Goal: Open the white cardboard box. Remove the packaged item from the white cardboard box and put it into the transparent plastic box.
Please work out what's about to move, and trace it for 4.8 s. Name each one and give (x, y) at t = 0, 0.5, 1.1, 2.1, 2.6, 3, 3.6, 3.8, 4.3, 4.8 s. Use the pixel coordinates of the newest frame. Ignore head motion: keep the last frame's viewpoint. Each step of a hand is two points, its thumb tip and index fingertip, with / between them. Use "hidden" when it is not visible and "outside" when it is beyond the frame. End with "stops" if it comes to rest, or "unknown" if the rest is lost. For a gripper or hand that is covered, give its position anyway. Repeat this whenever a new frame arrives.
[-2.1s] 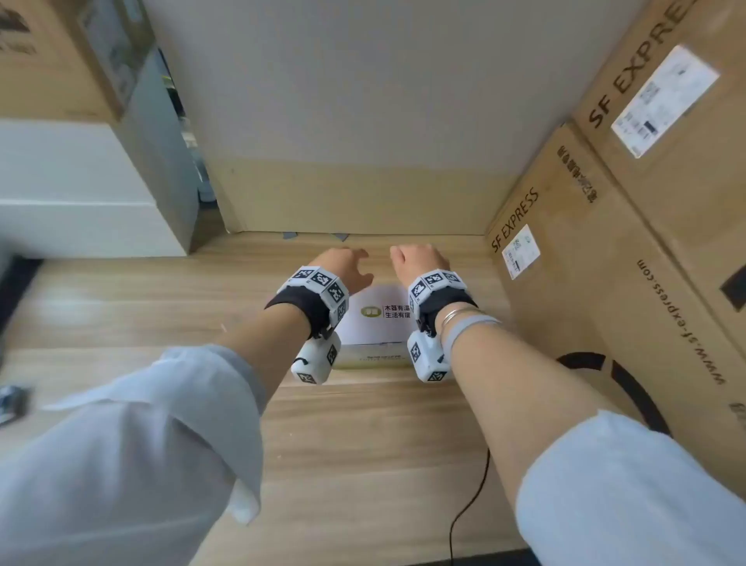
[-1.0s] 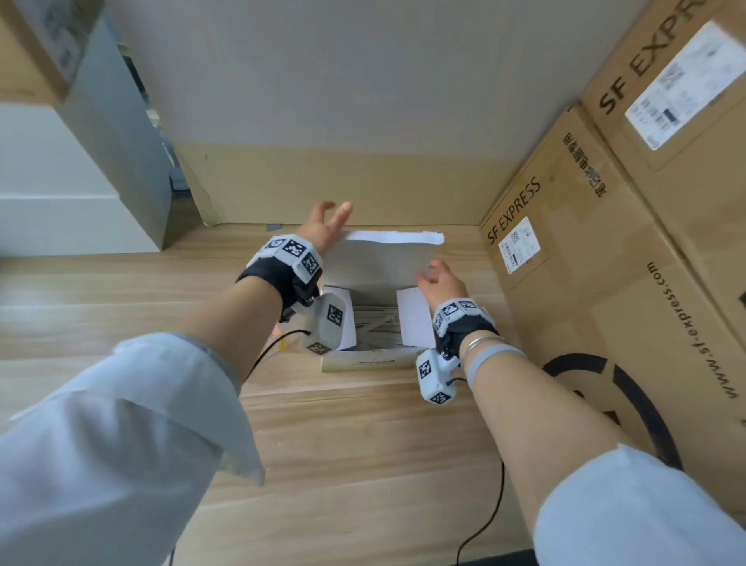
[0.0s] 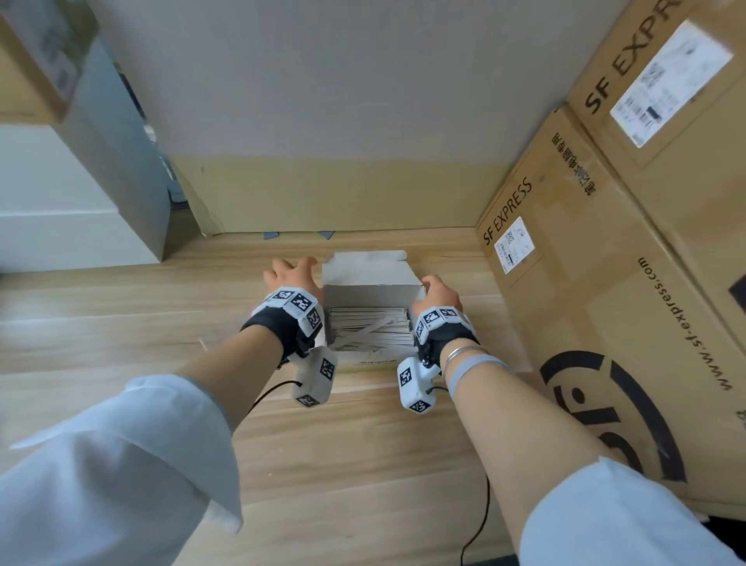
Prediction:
white cardboard box: (371, 320) (366, 308) (366, 308) (366, 308) (361, 309) (380, 314) (385, 316) (384, 320) (382, 322) (377, 315)
transparent plastic box: (219, 340) (242, 330) (260, 323) (251, 315) stops
left hand: (311, 293)/(311, 263) (304, 280)/(297, 271) (263, 311)/(252, 302) (237, 282)/(236, 292) (319, 275)/(325, 263) (344, 312)/(317, 275) (331, 325)/(328, 298) (326, 330)/(325, 300) (325, 329)/(325, 300) (324, 321)/(315, 292)
right hand: (418, 302)/(422, 282) (372, 285)/(365, 262) (321, 289)/(313, 290) (276, 297)/(279, 281) (399, 289)/(399, 273) (430, 311)/(430, 284) (371, 329)/(366, 297) (368, 349)/(364, 322) (358, 350)/(360, 348) (357, 322)/(358, 317)

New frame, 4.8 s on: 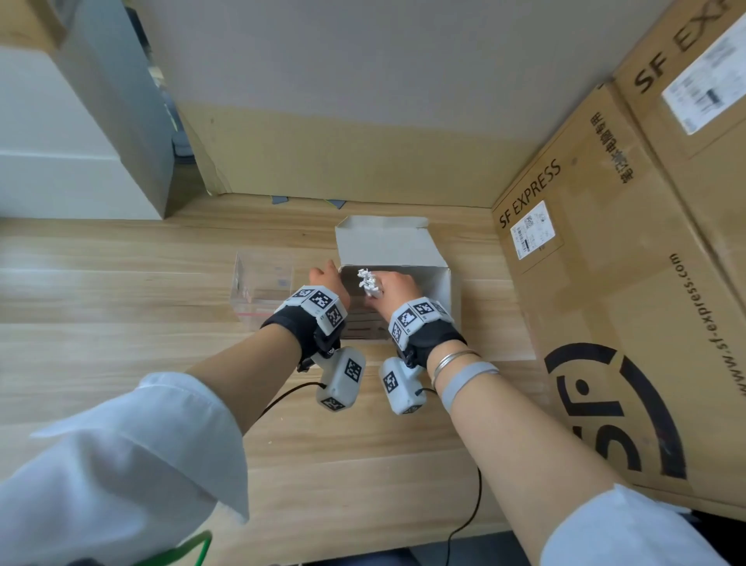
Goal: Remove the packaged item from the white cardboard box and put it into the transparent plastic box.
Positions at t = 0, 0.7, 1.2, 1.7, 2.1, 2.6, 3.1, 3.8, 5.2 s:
white cardboard box: (396, 292) (371, 287) (371, 287) (371, 287) (371, 287) (401, 289) (408, 299) (407, 296) (385, 284)
transparent plastic box: (262, 288) (277, 293) (287, 296) (283, 296) (271, 286) (271, 286) (271, 286) (271, 286) hidden
bundle of paper-wrapped sticks: (371, 284) (353, 238) (293, 229) (283, 284) (274, 277) (274, 277) (274, 277) (274, 277) hidden
left hand: (334, 293)/(325, 263) (267, 246)/(280, 227) (264, 258)/(273, 255) (258, 253)/(268, 251) (321, 243)/(340, 231) (337, 296)/(321, 238) (342, 303)/(344, 265) (339, 302)/(342, 266) (300, 248)/(302, 229)
right hand: (368, 298)/(369, 293) (322, 229)/(337, 239) (258, 205)/(270, 220) (279, 261)/(287, 248) (355, 264)/(358, 268) (374, 295)/(373, 283) (382, 318)/(381, 287) (381, 320)/(379, 318) (341, 211)/(349, 237)

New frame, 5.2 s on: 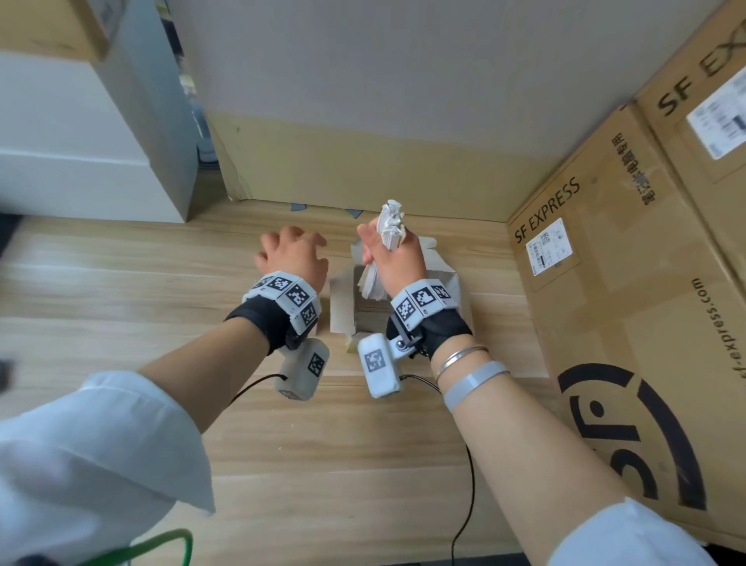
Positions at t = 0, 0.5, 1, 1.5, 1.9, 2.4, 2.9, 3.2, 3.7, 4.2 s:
white cardboard box: (402, 299) (402, 299) (402, 299) (402, 299) (421, 307) (423, 319) (421, 319) (418, 316) (409, 309) (390, 302)
bundle of paper-wrapped sticks: (385, 243) (315, 247) (306, 281) hidden hidden hidden hidden hidden hidden hidden
bundle of paper-wrapped sticks: hidden hidden hidden hidden hidden hidden hidden (374, 334) (396, 291) (368, 242)
left hand: (319, 257)/(321, 239) (287, 262)/(285, 264) (287, 257)/(291, 257) (366, 280)/(363, 244) (353, 308)/(343, 260) (350, 326)/(353, 274) (346, 325)/(352, 273) (349, 322)/(347, 272) (349, 313)/(346, 259) (320, 272)/(308, 248)
right hand: (361, 223)/(368, 249) (283, 235)/(289, 258) (291, 288)/(296, 272) (393, 273)/(390, 294) (393, 302)/(393, 303) (383, 350)/(387, 338) (386, 341)/(388, 336) (384, 343)/(386, 337) (371, 308)/(385, 310) (342, 225)/(352, 249)

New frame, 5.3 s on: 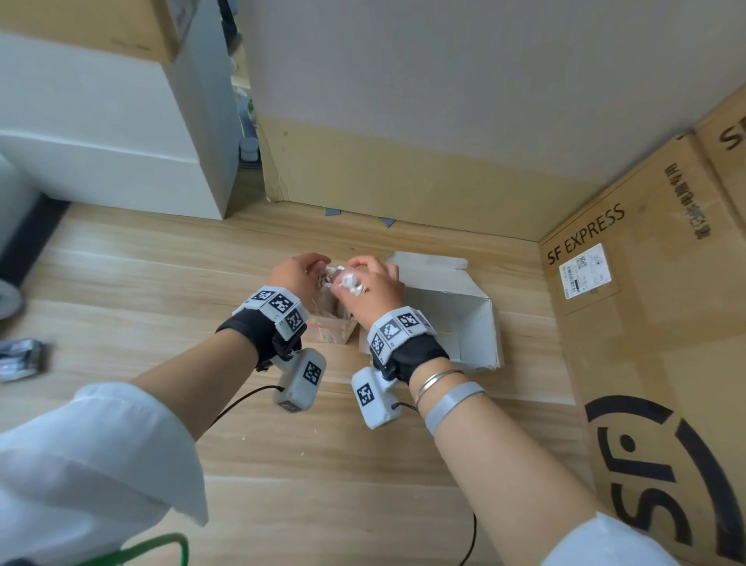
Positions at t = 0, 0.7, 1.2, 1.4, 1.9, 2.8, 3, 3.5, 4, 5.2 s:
white cardboard box: (448, 322) (448, 322) (461, 327) (475, 327) (476, 333) (467, 336) (463, 335) (456, 328) stops
transparent plastic box: (332, 313) (365, 307) (365, 307) (365, 307) (365, 307) (365, 307) (365, 307) (365, 307) (338, 312) (336, 306)
bundle of paper-wrapped sticks: hidden hidden hidden hidden hidden (426, 317) (428, 312) (418, 262) (362, 249) hidden
left hand: (321, 262)/(329, 263) (352, 245)/(365, 240) (393, 318)/(387, 262) (391, 319)/(386, 260) (389, 327)/(400, 282) (386, 322)/(392, 287) (388, 319)/(391, 282) (359, 271)/(355, 247) (328, 269)/(330, 265) (332, 267)/(310, 261)
right hand: (332, 283)/(336, 276) (407, 267)/(409, 290) (438, 321)/(433, 332) (437, 324)/(430, 324) (423, 349)/(425, 339) (419, 335)/(417, 322) (411, 323)/(415, 310) (390, 250)/(406, 273) (336, 228)/(347, 254) (350, 273)/(359, 272)

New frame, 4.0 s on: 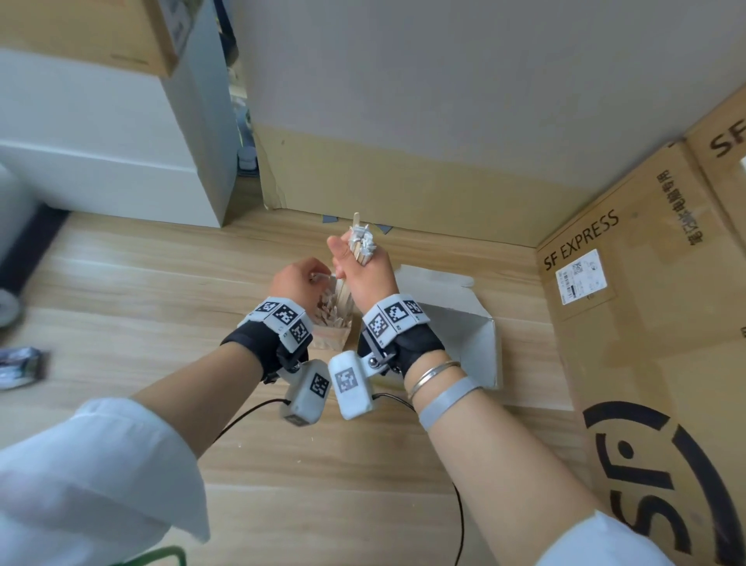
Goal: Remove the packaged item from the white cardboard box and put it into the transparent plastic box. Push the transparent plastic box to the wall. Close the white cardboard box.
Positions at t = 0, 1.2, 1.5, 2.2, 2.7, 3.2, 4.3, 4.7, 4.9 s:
white cardboard box: (450, 336) (450, 336) (450, 336) (450, 336) (450, 336) (450, 336) (403, 337) (403, 331) (411, 337)
transparent plastic box: (332, 320) (331, 313) (334, 286) (345, 224) (356, 223) (345, 226) stops
left hand: (324, 276)/(326, 272) (328, 274)/(306, 269) (333, 253)/(311, 256) (330, 194)/(330, 209) (348, 192)/(340, 175) (398, 279)/(377, 257) (340, 280)/(332, 269) (351, 322)/(343, 303) (353, 301)/(351, 296)
right hand: (331, 237)/(342, 262) (346, 280)/(355, 279) (352, 248)/(358, 256) (361, 194)/(369, 200) (385, 210)/(379, 214) (423, 275)/(412, 269) (445, 295)/(447, 299) (438, 307)/(447, 293) (455, 318)/(451, 307)

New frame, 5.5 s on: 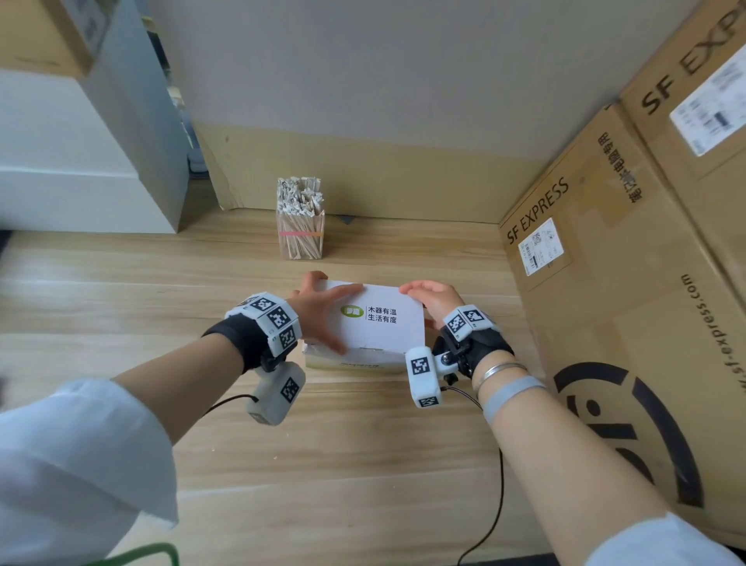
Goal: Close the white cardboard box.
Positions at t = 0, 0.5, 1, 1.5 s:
white cardboard box: (367, 324) (368, 324) (367, 322) (399, 240)
left hand: (345, 352)/(357, 288) (341, 352)/(362, 291) (353, 340)/(336, 273) (373, 248)/(360, 209)
right hand: (407, 294)/(397, 294) (403, 294)/(397, 292) (393, 304)/(399, 296) (424, 233)/(427, 215)

